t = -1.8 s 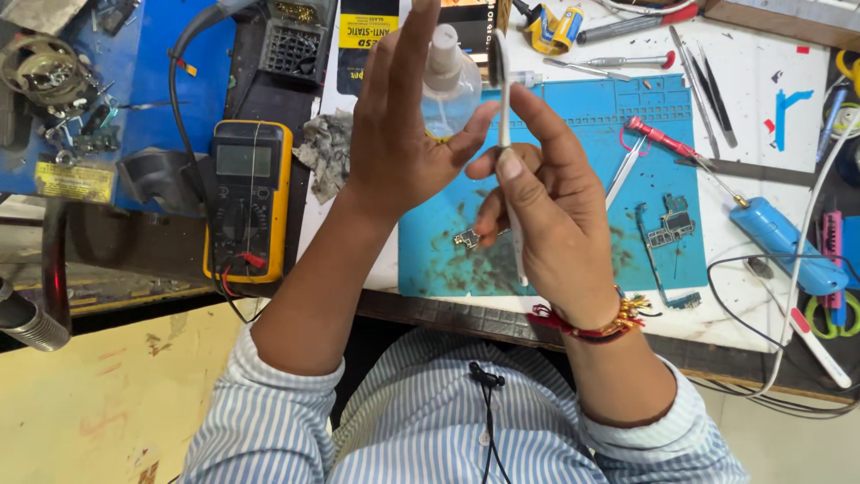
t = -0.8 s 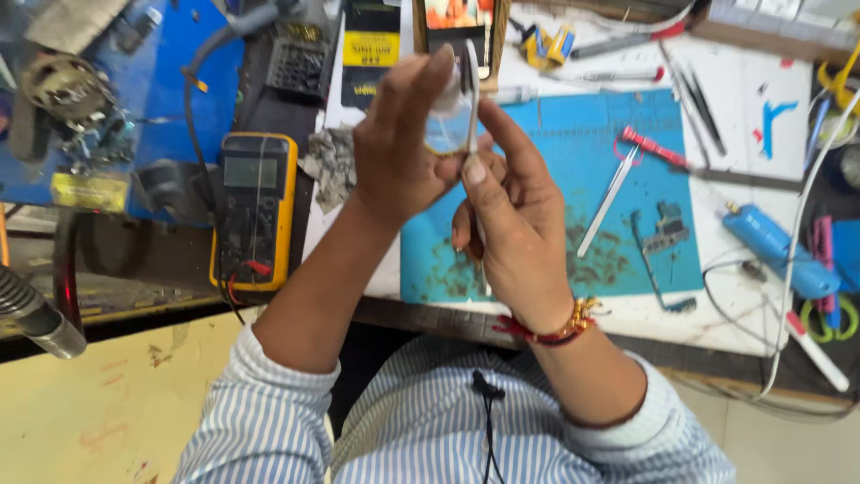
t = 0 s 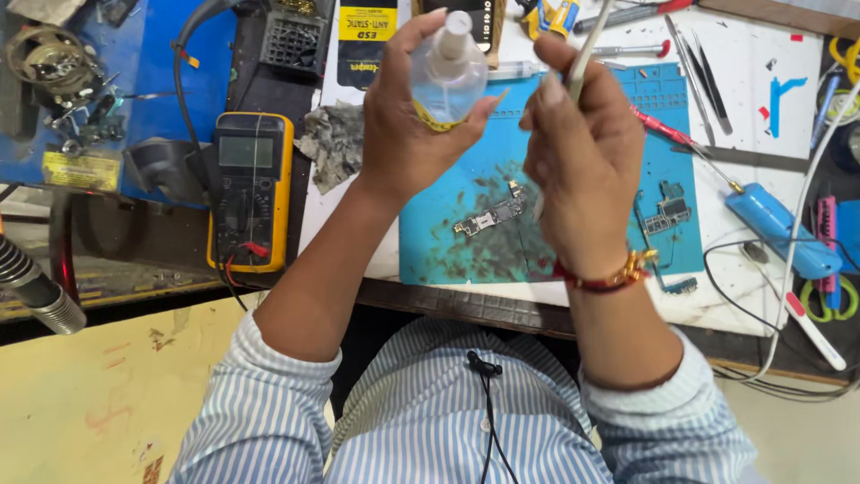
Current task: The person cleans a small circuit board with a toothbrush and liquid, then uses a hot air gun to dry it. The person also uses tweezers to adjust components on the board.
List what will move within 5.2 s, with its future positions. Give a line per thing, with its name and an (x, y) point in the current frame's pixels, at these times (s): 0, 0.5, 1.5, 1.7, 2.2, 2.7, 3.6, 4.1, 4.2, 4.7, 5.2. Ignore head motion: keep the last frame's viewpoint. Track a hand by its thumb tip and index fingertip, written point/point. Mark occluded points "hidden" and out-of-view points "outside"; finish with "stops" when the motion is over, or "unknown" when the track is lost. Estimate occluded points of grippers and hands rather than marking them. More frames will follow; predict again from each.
clear plastic bottle with yellow-green label: (447, 83) (425, 91) (444, 94) (455, 90) (447, 87) (449, 83) (486, 152) (493, 156) (493, 157) (489, 169) (492, 170)
white spray nozzle with dip tube: (456, 34) (433, 43) (447, 42) (450, 59) hidden hidden (558, 112) stops
white and grey toothbrush: (579, 67) (454, 23) (520, 37) (594, 11) (603, 24) (593, 92) (574, 209) (617, 220) (591, 210) (563, 245) (552, 243)
left hand: (494, 105)/(430, 26) (484, 109)/(423, 20) (493, 106)/(436, 32) (497, 104)/(440, 25) (486, 101)/(428, 33) (486, 104)/(431, 31) (534, 195)/(556, 131) (540, 205)/(547, 145) (540, 205)/(544, 143) (533, 223)/(540, 174) (530, 232)/(546, 189)
right hand: (544, 92)/(538, 56) (413, 67)/(434, 24) (456, 74)/(514, 17) (461, 59)/outside (561, 35)/(583, 14) unknown

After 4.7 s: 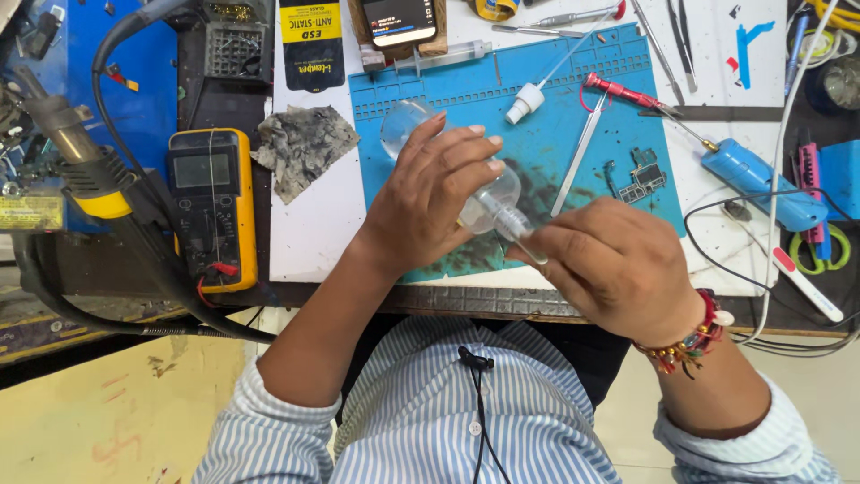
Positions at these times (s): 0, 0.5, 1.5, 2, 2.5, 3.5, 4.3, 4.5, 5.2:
clear plastic bottle with yellow-green label: (449, 167) (452, 168) (600, 71) (593, 63) (578, 71) stops
white and grey toothbrush: (524, 239) (516, 237) (722, 14) hidden hidden (531, 273) (512, 222) (504, 227) (515, 215)
left hand: (498, 217)/(492, 168) (497, 227)/(502, 182) (641, 107)/(595, 8) (621, 107)/(575, 7) (494, 204)/(456, 158) (539, 270)/(563, 288) (449, 235)/(441, 212) stops
right hand: (528, 260)/(529, 241) (530, 262)/(529, 245) outside unknown

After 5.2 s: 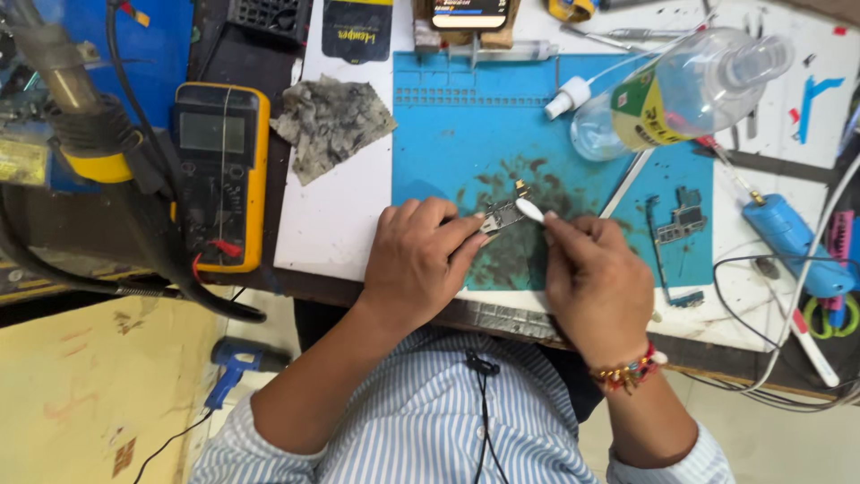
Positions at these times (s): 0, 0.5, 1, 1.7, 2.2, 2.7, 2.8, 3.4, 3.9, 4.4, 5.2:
white and grey toothbrush: (562, 231) (519, 238) (555, 238) (549, 240) (559, 231) (552, 241) (562, 232) (567, 226) (563, 238) (554, 232) (548, 232)
right hand: (546, 248)/(538, 226) (525, 250)/(520, 228) (550, 252)/(542, 230) (548, 250)/(538, 229) (549, 249)/(542, 231) (550, 250)/(542, 231) (551, 249)/(543, 230) (562, 244)/(554, 223) (557, 239)/(548, 218) (547, 242)/(537, 221) (549, 247)/(539, 223)

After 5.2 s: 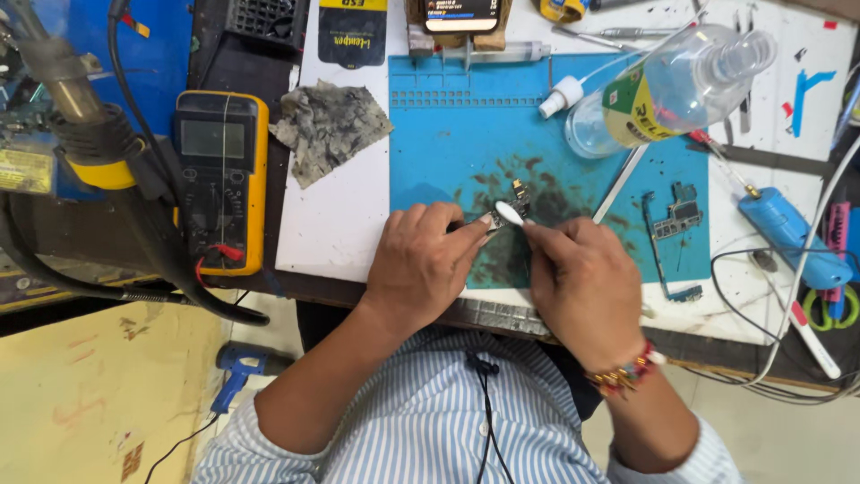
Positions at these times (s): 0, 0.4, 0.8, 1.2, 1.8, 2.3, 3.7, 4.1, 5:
white and grey toothbrush: (540, 237) (552, 234) (568, 243) (568, 240) (568, 236) (560, 229) (542, 239) (576, 232) (583, 230)
left hand: (482, 242)/(486, 222) (481, 242)/(485, 224) (482, 245)/(488, 215) (470, 246)/(494, 209) (464, 248)/(502, 218) (471, 251)/(493, 220) (478, 253)/(481, 233) (481, 248)/(483, 231) (479, 245)/(478, 218)
right hand: (541, 251)/(531, 229) (545, 252)/(536, 234) (564, 246)/(567, 229) (564, 242)/(570, 228) (561, 236)/(568, 223) (552, 233)/(554, 221) (540, 242)/(533, 229) (571, 232)/(573, 217) (577, 236)/(564, 222)

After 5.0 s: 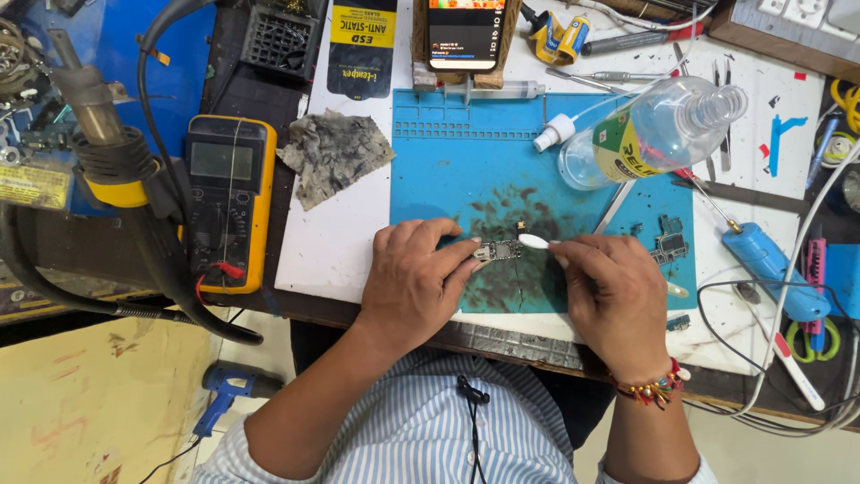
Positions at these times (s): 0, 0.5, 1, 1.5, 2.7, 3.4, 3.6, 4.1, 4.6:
white and grey toothbrush: (575, 257) (567, 253) (552, 262) (547, 264) (541, 269) (576, 274) (563, 294) (663, 328) (679, 331)
small narrow circuit board: (489, 250) (488, 251) (487, 254) (485, 250) (485, 250) (472, 262) (489, 289) (587, 289) (604, 283)
dirty grey cloth: (335, 155) (335, 155) (335, 155) (335, 155) (335, 155) (335, 155) (335, 155) (420, 148) (510, 235)
left hand: (476, 269)/(475, 243) (477, 270)/(475, 244) (477, 271)/(475, 248) (477, 269)/(475, 246) (479, 269)/(475, 244) (461, 280)/(454, 268) (468, 294)/(465, 274) (402, 180)/(409, 163) (492, 273)/(511, 235)
right hand: (569, 263)/(557, 249) (556, 271)/(535, 254) (554, 274)/(532, 257) (552, 273)/(531, 258) (541, 273)/(527, 260) (538, 268)/(554, 241) (527, 287)/(535, 266) (617, 305)/(626, 299) (636, 302)/(643, 299)

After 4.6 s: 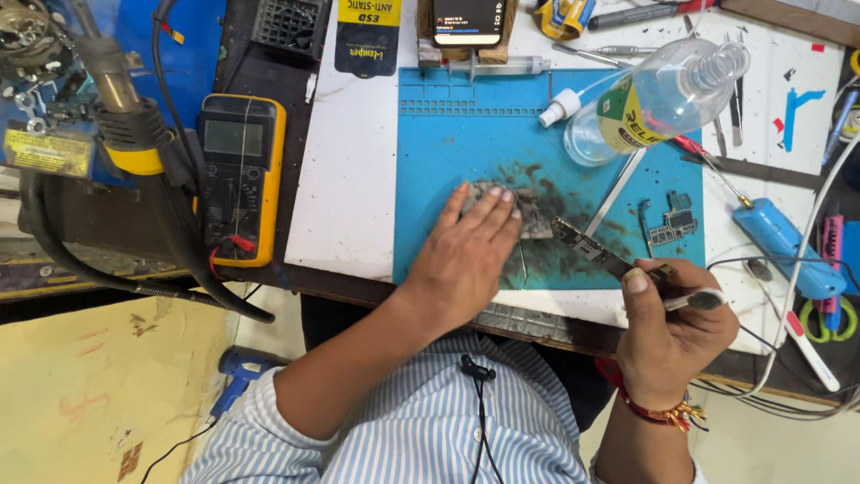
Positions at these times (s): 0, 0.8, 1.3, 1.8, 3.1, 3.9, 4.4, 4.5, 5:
white and grey toothbrush: (680, 302) (711, 323) (710, 327) (713, 328) (699, 319) (594, 248) (526, 247) (515, 276) (493, 290)
small narrow circuit board: (605, 257) (639, 268) (638, 271) (636, 269) (626, 262) (531, 241) (479, 221) stops
dirty grey cloth: (511, 212) (506, 194) (506, 212) (502, 187) (520, 207) (308, 147) (309, 155) stops
left hand: (493, 251)/(512, 213) (519, 239)/(508, 191) (547, 286)/(522, 216) (544, 289)/(504, 192) (546, 299)/(534, 226) (417, 245)/(370, 201) (479, 285)/(470, 224) (492, 302)/(493, 246) (450, 259)/(446, 257)
right hand: (636, 275)/(643, 272) (680, 294)/(694, 284) (681, 296)/(695, 291) (682, 301)/(699, 295) (668, 290)/(683, 285) (564, 249)/(581, 225) (516, 251)/(507, 217) (518, 284)/(495, 250) (499, 305)/(485, 272)

